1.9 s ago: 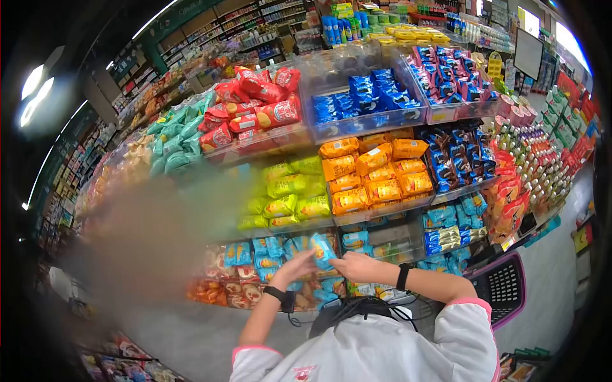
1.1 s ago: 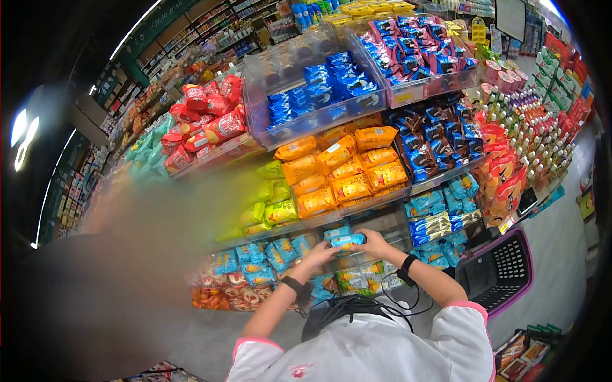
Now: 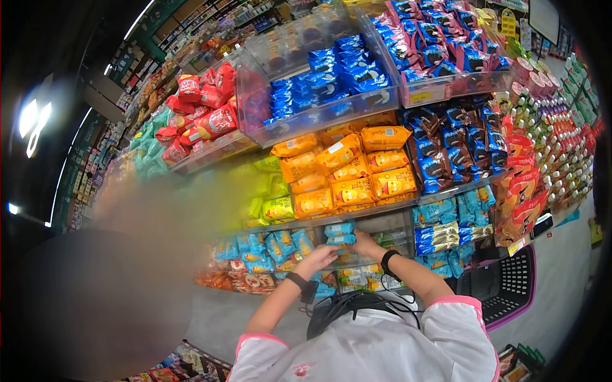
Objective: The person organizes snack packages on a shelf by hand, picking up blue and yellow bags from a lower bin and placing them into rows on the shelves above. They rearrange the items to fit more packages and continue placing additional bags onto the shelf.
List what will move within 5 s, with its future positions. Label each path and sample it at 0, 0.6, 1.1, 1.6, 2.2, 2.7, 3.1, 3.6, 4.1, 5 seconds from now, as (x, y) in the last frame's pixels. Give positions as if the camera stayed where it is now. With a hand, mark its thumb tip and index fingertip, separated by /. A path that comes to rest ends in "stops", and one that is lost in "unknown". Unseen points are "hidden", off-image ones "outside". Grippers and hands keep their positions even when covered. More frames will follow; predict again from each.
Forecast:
light blue snack packet: (303, 242) (303, 242) (303, 242) (303, 242) (303, 242) (303, 242) (304, 243) (308, 245) (323, 263) (292, 268)
left hand: (337, 247)/(338, 246) (338, 257)/(340, 256) (339, 257)/(345, 252) (337, 253)/(335, 257) (341, 260)/(340, 259) (302, 258)/(297, 251) (304, 262)/(301, 253) (307, 270)/(306, 254) (311, 273)/(303, 259) (284, 274)/(279, 265)
right hand: (345, 249)/(351, 235) (344, 250)/(353, 235) (340, 249)/(353, 233) (343, 249)/(348, 229) (351, 254)/(358, 237) (314, 252)/(313, 241) (298, 257)/(305, 250) (303, 258)/(310, 242) (324, 274)/(325, 258) (349, 214)/(353, 207)

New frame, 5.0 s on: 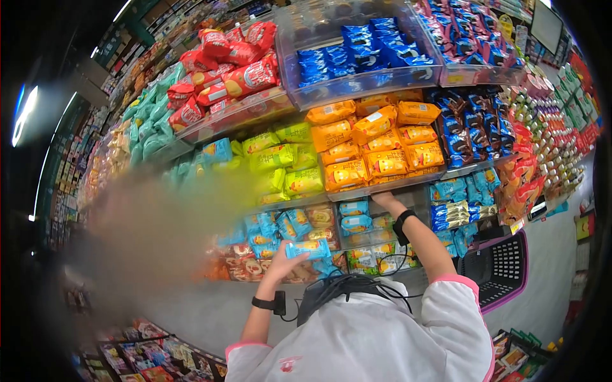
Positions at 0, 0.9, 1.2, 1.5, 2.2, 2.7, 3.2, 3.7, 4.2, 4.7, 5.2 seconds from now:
light blue snack packet: (356, 223) (356, 223) (356, 223) (356, 223) (353, 239) (343, 235) stops
light blue snack packet: (308, 249) (294, 261) (288, 270) (285, 274) (286, 265) (284, 264) (280, 268) (282, 276) (283, 275) (279, 278) (279, 280)
light blue snack packet: hidden (377, 209) (379, 208) (381, 207) (387, 204) (387, 204) (405, 205) stops
left hand: (306, 254)/(297, 246) (293, 265)/(282, 259) (285, 275)/(273, 271) (283, 280)/(270, 275) (283, 271)/(275, 266) (280, 270)/(268, 263) (277, 273)/(266, 269) (278, 281)/(267, 277) (279, 280)/(268, 276) (276, 282)/(265, 278) (276, 284)/(265, 283)
right hand: (366, 191)/(368, 185) (387, 210)/(387, 200) (377, 205)/(378, 192) (361, 199)/(358, 188) (353, 237)/(347, 211) (361, 246)/(346, 217) (385, 225)/(378, 203) (361, 222)/(370, 228) (360, 209)/(368, 213) (359, 202)/(365, 197) (364, 196)/(368, 192)

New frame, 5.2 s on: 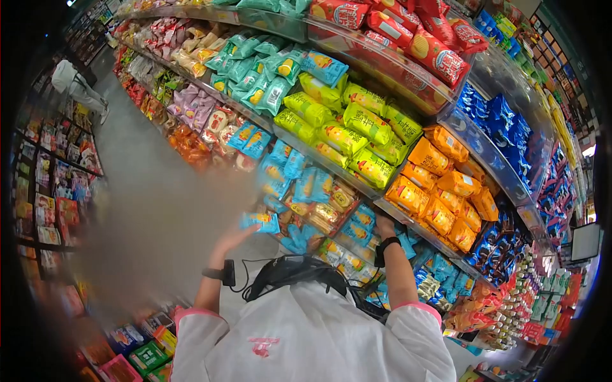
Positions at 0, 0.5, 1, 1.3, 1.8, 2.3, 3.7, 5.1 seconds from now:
right hand: (376, 208)/(381, 208) (375, 203)/(377, 201) (376, 206)/(379, 205) (375, 205)/(379, 201) (370, 207)/(376, 200) (370, 206)/(378, 199) (365, 218)/(368, 203) (360, 234)/(366, 217)

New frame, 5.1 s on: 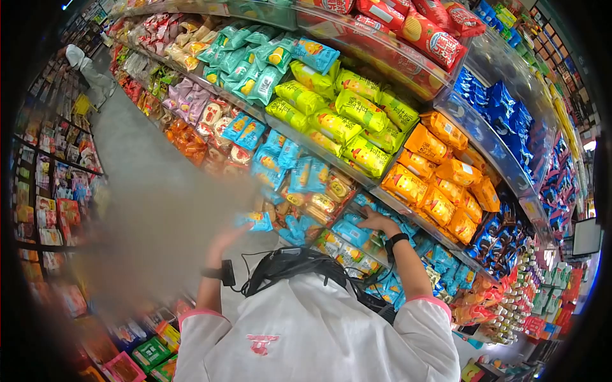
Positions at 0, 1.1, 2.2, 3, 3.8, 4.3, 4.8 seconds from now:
light blue snack packet: (350, 232) (349, 229) (347, 218) (360, 214) stops
light blue snack packet: (405, 236) (405, 236) (405, 236) (389, 247) stops
right hand: (358, 225)/(364, 208) (366, 230)/(367, 209) (354, 221)/(359, 224) (389, 223)/(400, 213) (357, 219)/(361, 211) (372, 227)/(385, 210) (366, 239)/(371, 231)

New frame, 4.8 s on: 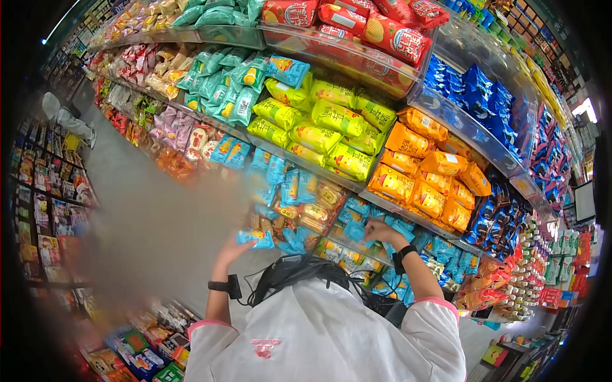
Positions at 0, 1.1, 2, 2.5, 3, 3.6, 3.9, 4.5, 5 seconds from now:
light blue snack packet: (255, 240) (257, 239) (358, 234) (372, 244) (373, 245) (374, 245) (376, 246) (377, 246) (372, 243)
left hand: (256, 240)/(244, 234) (258, 241)/(246, 234) (338, 239)/(337, 218) (348, 235)/(351, 232) (348, 236)/(352, 231) (342, 238)/(352, 233) (342, 237)/(344, 235) (342, 240)/(355, 236) (341, 244)/(360, 239)
right hand: (363, 242)/(368, 232) (355, 235)/(348, 220) (351, 238)/(350, 225) (360, 239)/(362, 235) (360, 236)/(359, 236) (359, 242)/(362, 235) (355, 242)/(361, 235) (359, 239)/(369, 232) (357, 232)/(358, 235)

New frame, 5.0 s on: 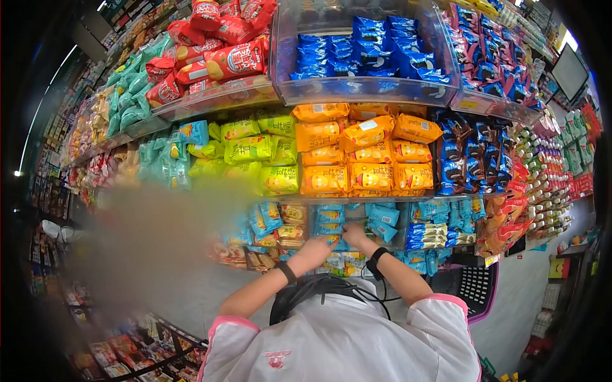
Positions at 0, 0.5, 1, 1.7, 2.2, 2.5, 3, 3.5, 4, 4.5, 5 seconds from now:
light blue snack packet: (382, 230) (382, 230) (382, 230) (382, 230) (389, 232) (375, 218) (367, 218) (342, 206) hidden hidden hidden
left hand: (322, 252)/(338, 240) (318, 258)/(335, 246) (323, 241)/(332, 229) (330, 247)/(336, 232) (337, 239)/(344, 225) (367, 221)/(368, 209) (365, 231)/(365, 214) (339, 216)/(336, 210) (327, 205)/(324, 192) (359, 203)/(359, 198) (359, 206)/(353, 201)
right hand: (342, 232)/(345, 234) (339, 223)/(337, 217) (339, 249)/(350, 246) (349, 237)/(347, 234) (369, 229)/(371, 218) (382, 228)/(395, 209) (374, 237)/(376, 227) (354, 209)/(356, 193) (335, 198)/(340, 189) (377, 200)/(384, 193) (376, 203)/(384, 194)

